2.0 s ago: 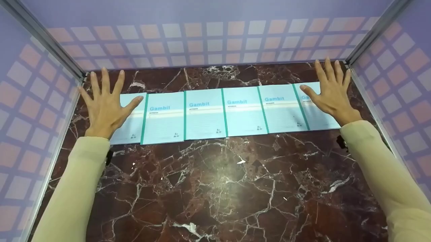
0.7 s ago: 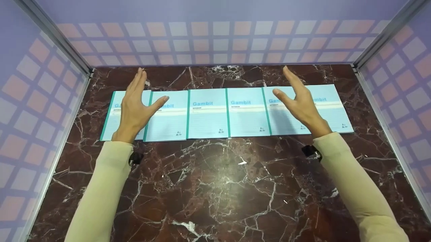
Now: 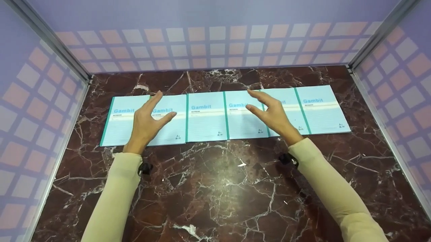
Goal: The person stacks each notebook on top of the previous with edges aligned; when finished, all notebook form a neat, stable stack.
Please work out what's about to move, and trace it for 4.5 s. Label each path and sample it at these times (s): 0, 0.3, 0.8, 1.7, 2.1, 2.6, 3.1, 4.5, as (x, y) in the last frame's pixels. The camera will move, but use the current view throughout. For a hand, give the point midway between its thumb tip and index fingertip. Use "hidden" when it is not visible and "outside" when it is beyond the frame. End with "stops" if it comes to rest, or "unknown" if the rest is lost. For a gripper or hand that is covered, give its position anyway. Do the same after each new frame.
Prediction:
left hand: (167, 100) (171, 106) (175, 111) (187, 121) (191, 124) (191, 126) (191, 128) (191, 134)
right hand: (245, 96) (236, 103) (227, 111) (219, 121) (219, 125) (219, 126) (219, 126) (220, 133)

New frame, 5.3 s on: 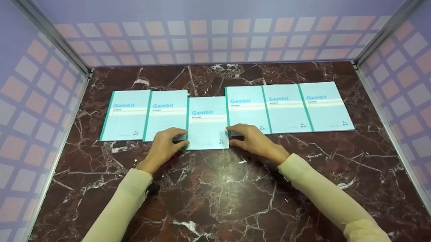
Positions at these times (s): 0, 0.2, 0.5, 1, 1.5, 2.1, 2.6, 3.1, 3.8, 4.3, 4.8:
light blue Gambit notebook: (207, 122) (207, 122) (207, 122) (207, 122) (207, 121) (207, 120) (207, 118) (210, 112) (224, 102) (233, 103) (241, 104)
left hand: (187, 135) (183, 139) (182, 141) (185, 143) (185, 138) (184, 130) (184, 132) (188, 131) (203, 123) (213, 122) (222, 123)
right hand: (225, 132) (227, 137) (227, 142) (226, 146) (226, 144) (226, 131) (224, 130) (227, 125) (243, 118) (251, 118) (259, 118)

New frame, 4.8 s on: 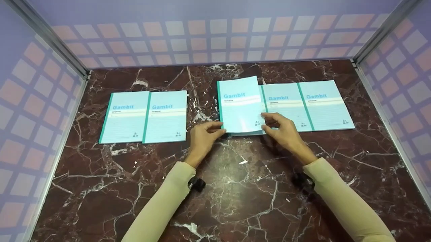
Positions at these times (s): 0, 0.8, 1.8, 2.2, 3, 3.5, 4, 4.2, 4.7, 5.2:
light blue Gambit notebook: (240, 104) (245, 109) (246, 108) (246, 108) (245, 109) (243, 109) (243, 110) (242, 111) (241, 110) (231, 109)
left hand: (222, 124) (229, 126) (228, 125) (229, 125) (228, 126) (224, 123) (223, 129) (223, 129) (221, 128) (211, 128)
right hand: (259, 118) (265, 121) (265, 121) (265, 123) (265, 123) (261, 128) (260, 128) (261, 128) (259, 128) (249, 126)

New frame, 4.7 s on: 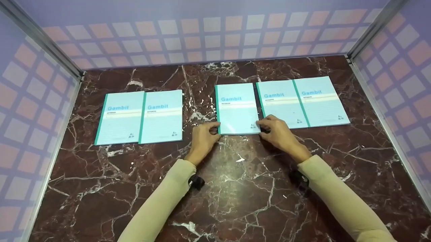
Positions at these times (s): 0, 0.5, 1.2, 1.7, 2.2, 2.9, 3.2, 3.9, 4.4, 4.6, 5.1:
light blue Gambit notebook: (237, 108) (223, 108) (218, 109) stops
left hand: (217, 127) (208, 126) (204, 126) (204, 127) (195, 122) (167, 119) (154, 121) (145, 131) stops
right hand: (255, 126) (246, 124) (241, 123) (241, 123) (232, 115) (207, 117) (197, 119) (178, 126) (177, 129) (178, 128) (181, 126)

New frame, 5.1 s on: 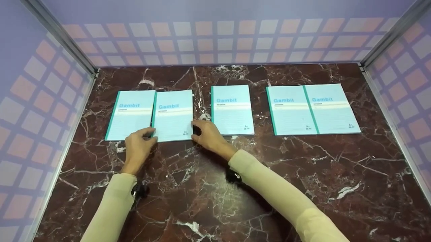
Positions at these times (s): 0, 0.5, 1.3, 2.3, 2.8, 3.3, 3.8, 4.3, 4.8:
light blue Gambit notebook: (173, 116) (173, 114) (173, 112) (184, 110) (198, 106) (211, 106) (222, 107) (228, 108) (230, 108)
left hand: (153, 130) (153, 127) (152, 121) (162, 123) (177, 121) (191, 120) (202, 121) (207, 121) (211, 123)
right hand: (189, 126) (190, 129) (191, 124) (203, 119) (217, 118) (229, 118) (239, 119) (244, 120) (247, 121)

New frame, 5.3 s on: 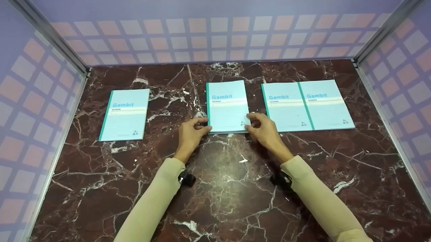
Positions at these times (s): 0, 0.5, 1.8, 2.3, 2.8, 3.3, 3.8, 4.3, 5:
left hand: (208, 120) (208, 124) (207, 125) (207, 126) (208, 126) (208, 126) (208, 119) (228, 116) (255, 119)
right hand: (244, 119) (245, 122) (246, 125) (246, 125) (246, 125) (247, 124) (256, 117) (268, 111) (290, 110)

